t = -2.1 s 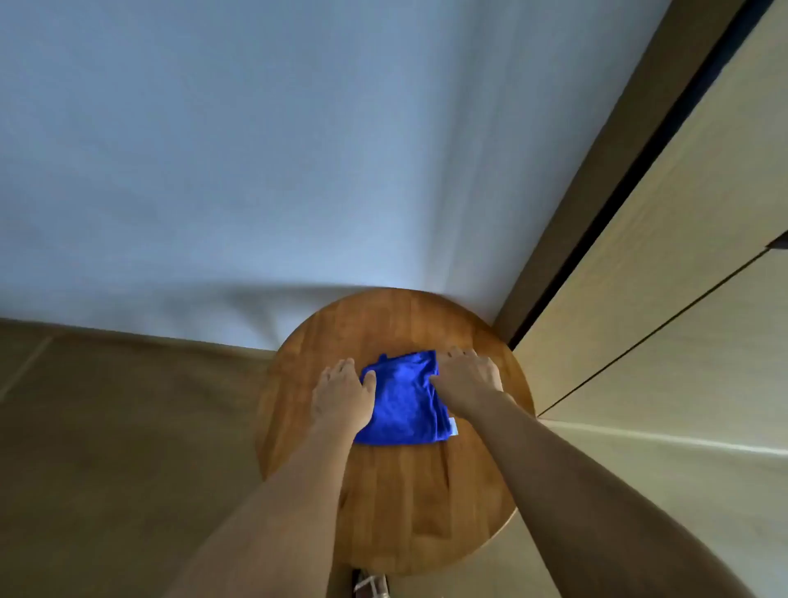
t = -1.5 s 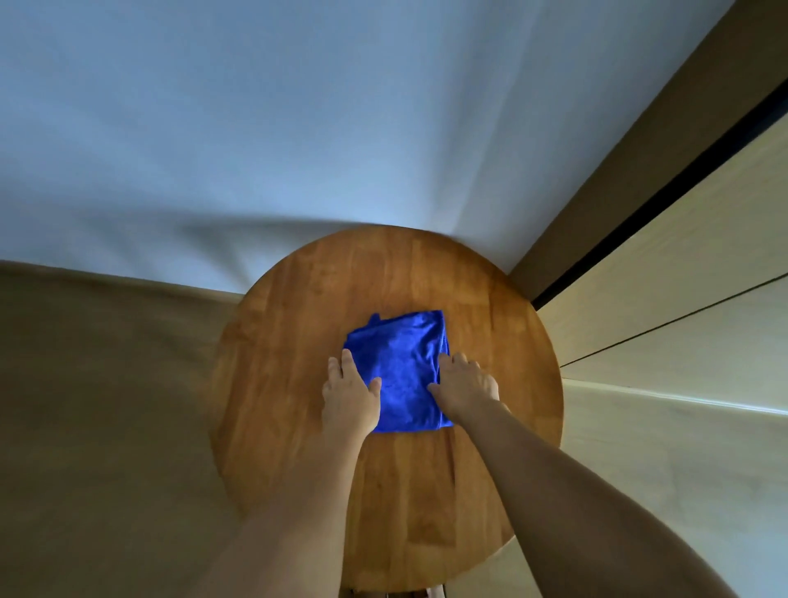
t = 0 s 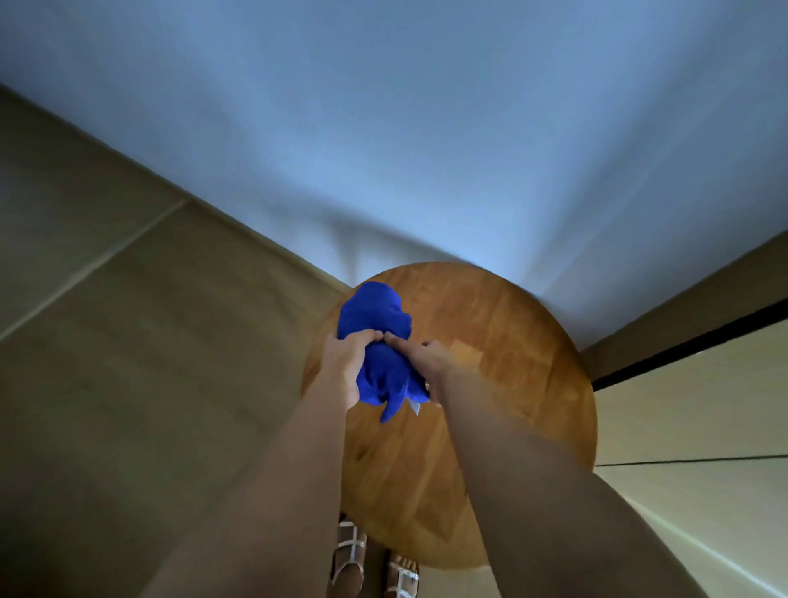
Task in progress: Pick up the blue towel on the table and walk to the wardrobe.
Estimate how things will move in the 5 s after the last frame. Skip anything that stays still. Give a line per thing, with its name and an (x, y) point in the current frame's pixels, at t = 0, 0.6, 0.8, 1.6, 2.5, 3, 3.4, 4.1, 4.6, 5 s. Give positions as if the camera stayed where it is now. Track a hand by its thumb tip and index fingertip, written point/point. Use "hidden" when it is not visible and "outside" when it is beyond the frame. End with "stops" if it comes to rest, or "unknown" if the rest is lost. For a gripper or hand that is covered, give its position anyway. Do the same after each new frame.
blue towel: (380, 343) (209, 399) (166, 411) outside outside outside outside outside outside outside
left hand: (382, 335)/(364, 333) (184, 385)/(190, 389) (132, 399)/(114, 386) outside outside outside outside outside outside outside
right hand: (378, 335)/(407, 349) (186, 381)/(226, 376) (126, 370)/(184, 345) outside outside outside outside outside outside outside

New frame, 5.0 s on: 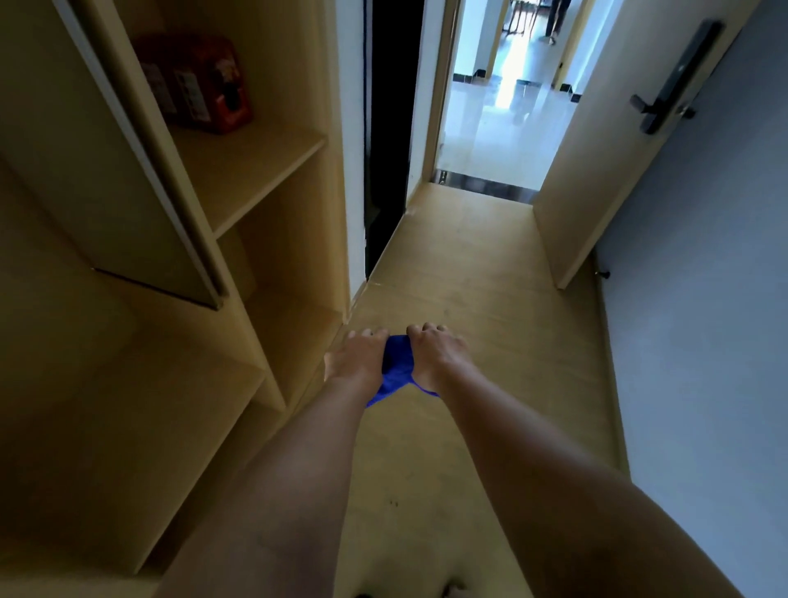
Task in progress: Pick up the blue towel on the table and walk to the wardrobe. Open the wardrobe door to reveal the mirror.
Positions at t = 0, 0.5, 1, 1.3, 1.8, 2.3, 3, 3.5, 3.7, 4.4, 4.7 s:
blue towel: (396, 364) (394, 266) (329, 201) (284, 171) (227, 130) (207, 168) (226, 166) stops
framed wardrobe mirror door: (89, 148) (89, 148) (89, 148) (89, 148) (89, 148) (89, 148) (89, 148) outside outside outside (1, 22)
left hand: (369, 368)/(384, 338) (380, 270)/(380, 243) (321, 208)/(300, 190) (276, 174)/(251, 152) (222, 119)/(180, 114) (205, 177)/(175, 168) (208, 162)/(201, 159) (159, 158)/(149, 158) (133, 171)/(116, 157) (154, 161)/(160, 154) (174, 157)/(187, 160)
right hand: (418, 361)/(412, 332) (414, 258)/(401, 237) (351, 191)/(339, 172) (304, 160)/(292, 139) (247, 121)/(230, 87) (231, 160)/(217, 153) (210, 141)/(205, 146) (165, 139)/(170, 147) (155, 144)/(134, 136) (148, 147)/(140, 141) (168, 139)/(162, 145)

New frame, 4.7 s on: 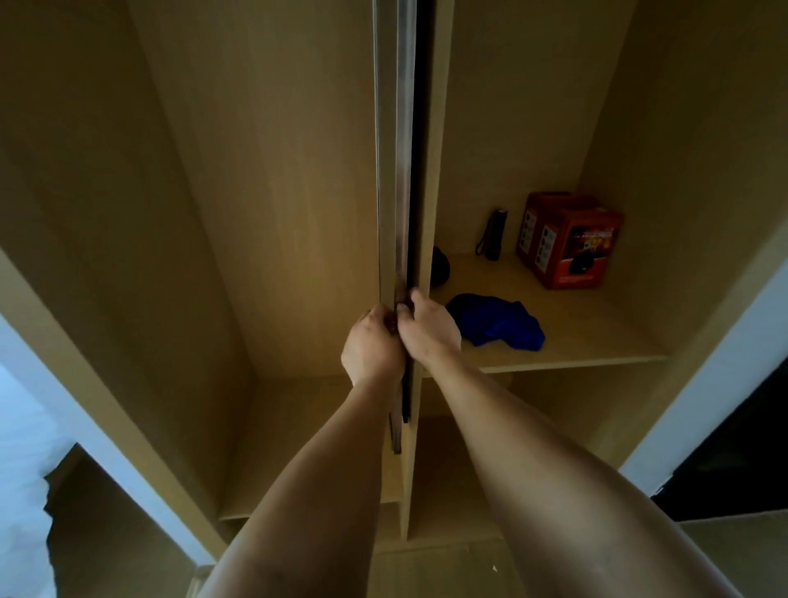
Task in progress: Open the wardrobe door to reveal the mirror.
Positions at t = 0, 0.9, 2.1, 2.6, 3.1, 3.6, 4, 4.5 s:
framed wardrobe mirror door: (395, 185) (417, 228) (427, 252) (450, 240) (434, 213) (424, 203) (416, 199) (403, 192)
left hand: (389, 317)/(397, 324) (409, 416)/(422, 416) (428, 501)/(448, 484) (412, 456)/(410, 436) (394, 419)/(399, 428) (323, 370)/(296, 370) (283, 319)/(251, 333) (300, 299)/(259, 314)
right hand: (399, 301)/(400, 300) (436, 379)/(427, 388) (459, 439)/(458, 437) (552, 411)/(533, 419) (575, 370)/(572, 379) (578, 344)/(576, 355) (555, 331)/(552, 333) (512, 314)/(531, 293)

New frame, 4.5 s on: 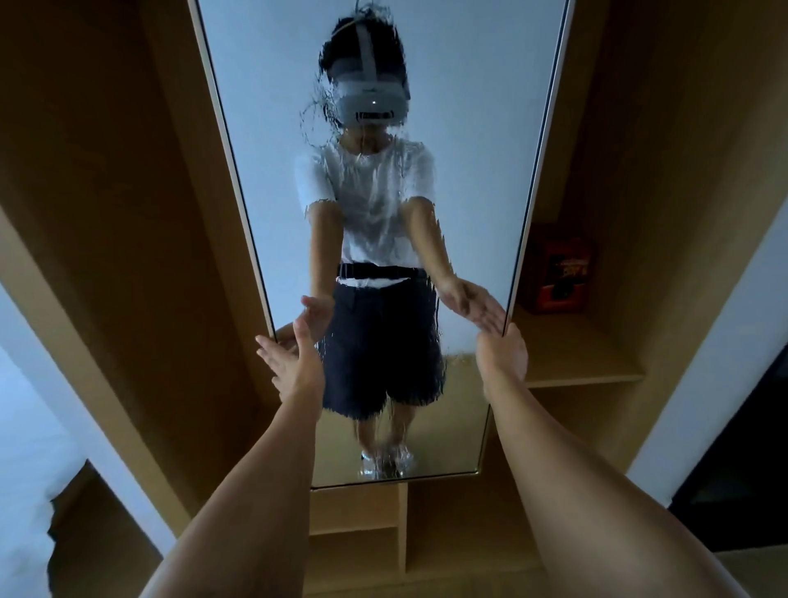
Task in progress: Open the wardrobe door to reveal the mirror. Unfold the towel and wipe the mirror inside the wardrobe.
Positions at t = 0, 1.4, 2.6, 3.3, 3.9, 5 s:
blue towel: (501, 357) (501, 357) (504, 330) (561, 382) (492, 493) (445, 490)
left hand: (294, 320)/(259, 334) (409, 372)/(412, 379) (527, 358)/(493, 328) (539, 339)/(556, 355) (465, 429)/(481, 417) (368, 442)/(362, 443)
right hand: (483, 333)/(502, 315) (512, 372)/(525, 355) (514, 336)/(513, 340) (565, 333)/(562, 326) (498, 423)/(497, 398) (522, 424)/(520, 418)

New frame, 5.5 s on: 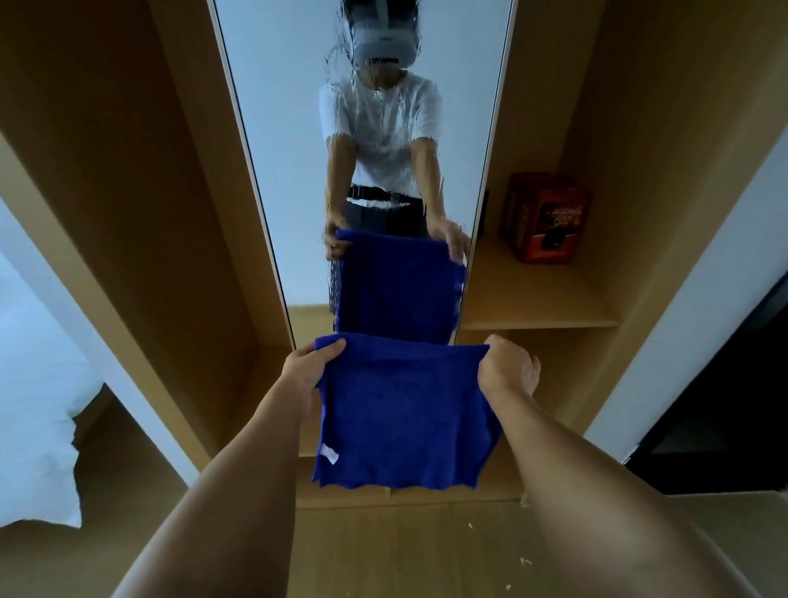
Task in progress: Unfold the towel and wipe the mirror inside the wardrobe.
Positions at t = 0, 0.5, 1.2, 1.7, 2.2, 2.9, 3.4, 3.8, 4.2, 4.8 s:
blue towel: (406, 412) (410, 397) (388, 403) (384, 427) (377, 369) (408, 371) (413, 355) (412, 308) (348, 206) (298, 5)
framed wardrobe mirror door: (369, 173) (369, 173) (369, 173) (369, 173) (369, 173) (369, 173) (369, 173) (369, 173) (369, 173) (377, 122)
left hand: (348, 343)/(337, 345) (344, 336)/(338, 336) (387, 356)/(394, 341) (353, 347)/(341, 347) (344, 331)/(390, 372) (409, 337)/(417, 352) (409, 324)/(411, 360) (390, 286)/(397, 303) (308, 188)/(333, 215) (189, 20)/(210, 28)
right hand: (499, 353)/(490, 345) (486, 340)/(488, 340) (418, 352)/(411, 342) (381, 335)/(380, 341) (385, 329)/(381, 333) (412, 318)/(408, 361) (409, 323)/(407, 340) (418, 275)/(406, 306) (334, 192)/(324, 204) outside

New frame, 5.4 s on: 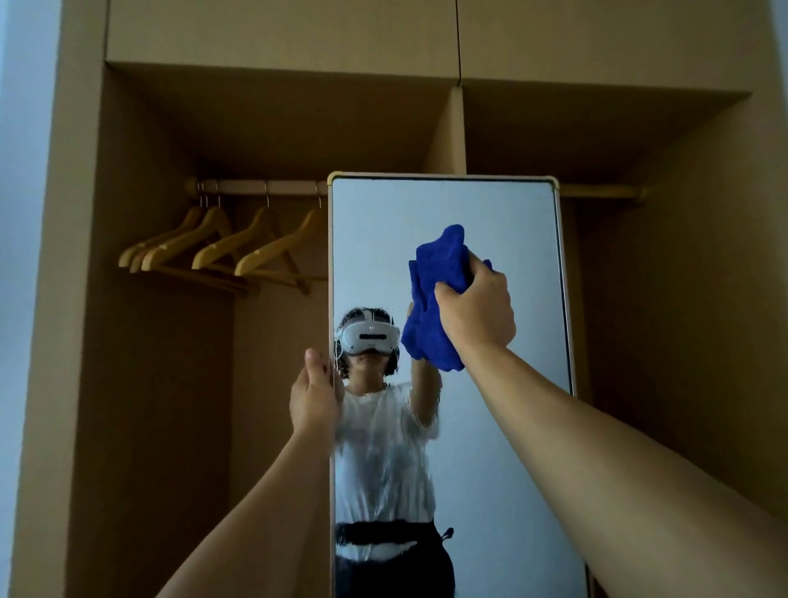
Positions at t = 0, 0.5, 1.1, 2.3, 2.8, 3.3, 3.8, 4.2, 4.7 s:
blue towel: (441, 298) (417, 263) (382, 248) (365, 230) (377, 213) (411, 209) (427, 212) (452, 217) (501, 213)
framed wardrobe mirror door: (453, 425) (438, 398) (435, 389) (437, 363) (437, 352) (438, 357) (440, 357) (450, 361) (461, 359)
left hand: (308, 349)/(330, 358) (318, 334)/(334, 360) stops
right hand: (444, 282)/(455, 254) (415, 252)/(434, 222) (369, 246)/(386, 189) (349, 235)/(340, 204) (362, 217)/(355, 188) (394, 211)/(394, 180) (413, 221)/(409, 187) (438, 216)/(439, 187) (492, 203)/(492, 178)

